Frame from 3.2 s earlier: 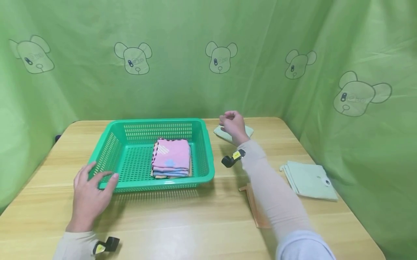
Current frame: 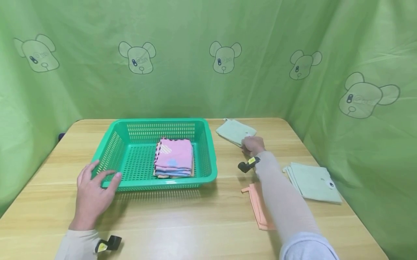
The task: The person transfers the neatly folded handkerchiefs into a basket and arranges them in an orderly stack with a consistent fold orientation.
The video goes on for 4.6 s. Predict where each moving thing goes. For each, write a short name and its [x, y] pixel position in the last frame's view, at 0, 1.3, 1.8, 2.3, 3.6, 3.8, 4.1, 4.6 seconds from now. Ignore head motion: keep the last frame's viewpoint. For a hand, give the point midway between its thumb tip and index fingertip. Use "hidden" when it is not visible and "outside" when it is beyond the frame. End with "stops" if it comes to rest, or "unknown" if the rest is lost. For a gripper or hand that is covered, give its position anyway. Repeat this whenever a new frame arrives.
right hand: [254, 143] [256, 142] [253, 139] [254, 137] [257, 135] [257, 134] [255, 132] [255, 128]

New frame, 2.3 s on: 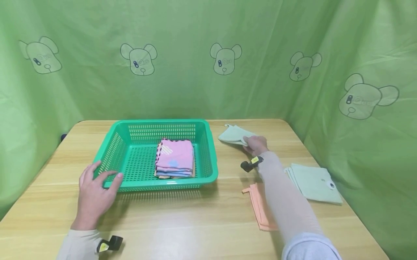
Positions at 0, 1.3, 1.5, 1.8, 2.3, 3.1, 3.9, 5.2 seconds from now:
light green folded handkerchief: [237, 136] [237, 137] [237, 137] [236, 136] [235, 135] [236, 132] [235, 127] [232, 120]
right hand: [255, 138] [257, 136] [257, 135] [256, 133] [256, 128] [254, 124] [253, 118] [250, 111]

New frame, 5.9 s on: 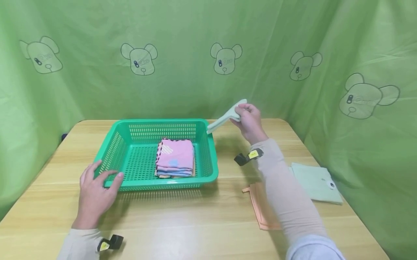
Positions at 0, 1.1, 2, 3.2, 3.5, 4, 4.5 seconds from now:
light green folded handkerchief: [227, 116] [218, 114] [212, 113] [194, 117] [190, 120] [183, 126] [180, 130]
right hand: [246, 107] [236, 105] [230, 103] [215, 109] [212, 112] [206, 115] [203, 121]

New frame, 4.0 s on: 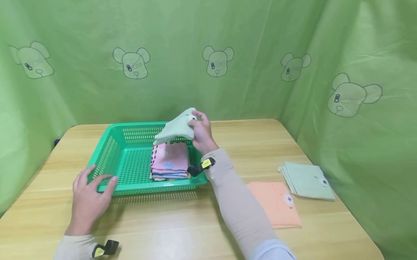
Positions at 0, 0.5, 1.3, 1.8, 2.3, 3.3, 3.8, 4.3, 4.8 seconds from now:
light green folded handkerchief: [177, 128] [174, 132] [166, 138] [168, 147] [168, 152] stops
right hand: [199, 117] [197, 122] [186, 129] [188, 138] [190, 141] [193, 149] stops

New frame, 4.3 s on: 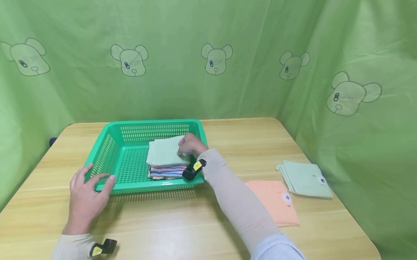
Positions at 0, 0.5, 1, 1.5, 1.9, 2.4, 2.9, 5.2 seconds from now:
light green folded handkerchief: [306, 179] [306, 179] [306, 179] [306, 179] [306, 179] [306, 179] [306, 179] [296, 175]
right hand: [189, 150] [190, 147] [189, 136] [191, 130] [198, 124] [220, 120] [246, 120] [308, 171]

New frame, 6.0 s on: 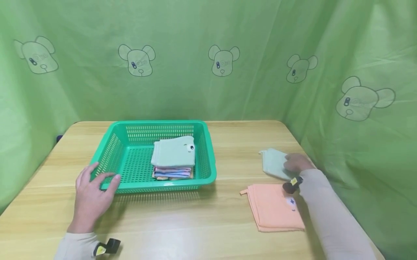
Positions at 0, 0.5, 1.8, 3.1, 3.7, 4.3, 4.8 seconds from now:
light green folded handkerchief: [280, 165] [269, 158] [231, 150] [229, 147] [229, 144] [228, 143] [228, 139]
right hand: [296, 161] [286, 158] [246, 151] [246, 145] [245, 139] [244, 138] [243, 134]

